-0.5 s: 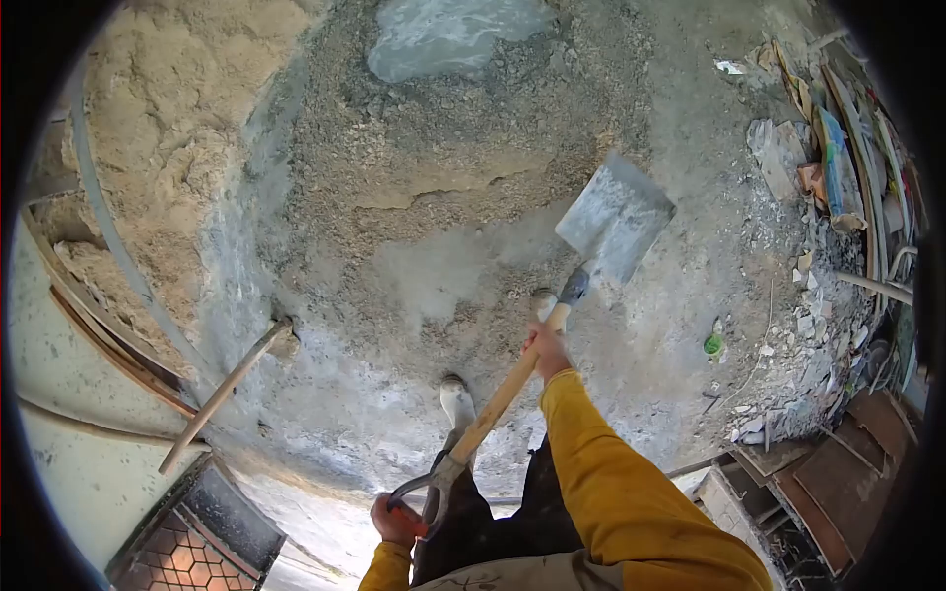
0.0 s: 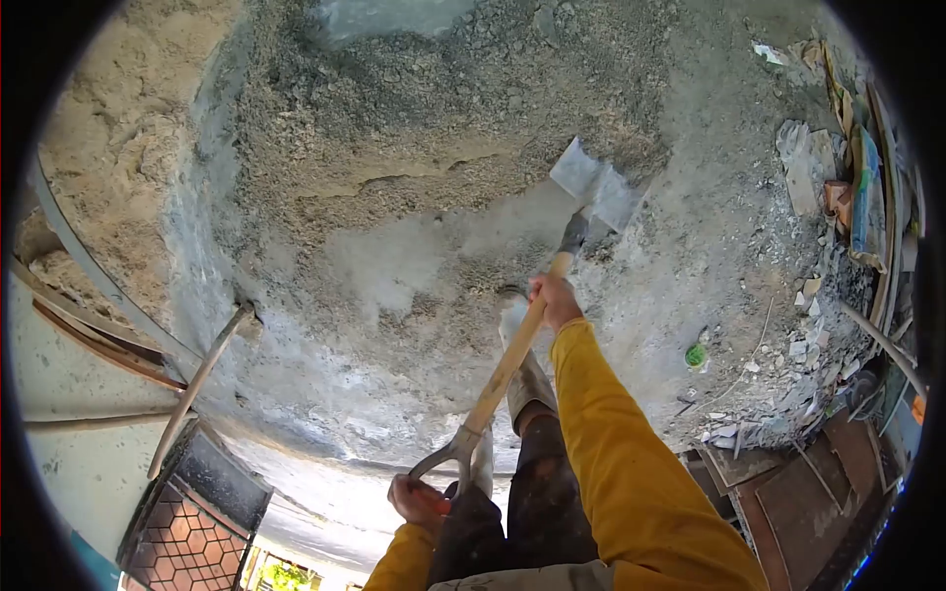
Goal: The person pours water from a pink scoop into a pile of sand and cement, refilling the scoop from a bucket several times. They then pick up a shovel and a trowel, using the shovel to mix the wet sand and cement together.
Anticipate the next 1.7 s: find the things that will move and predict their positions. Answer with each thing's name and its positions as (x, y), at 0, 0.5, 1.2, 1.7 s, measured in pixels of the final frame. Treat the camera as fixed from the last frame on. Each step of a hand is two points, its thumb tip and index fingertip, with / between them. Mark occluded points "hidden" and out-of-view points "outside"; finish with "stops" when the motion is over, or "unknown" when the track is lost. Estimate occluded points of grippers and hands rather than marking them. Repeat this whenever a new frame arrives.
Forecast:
square shovel with wooden handle: (537, 312) (582, 240) (341, 385) (336, 439)
left hand: (398, 483)/(412, 495) (453, 427)/(457, 440) (298, 476)/(309, 489) outside
right hand: (530, 280)/(536, 287) (580, 192)/(595, 191) (332, 342)/(343, 351) (306, 457)/(316, 459)

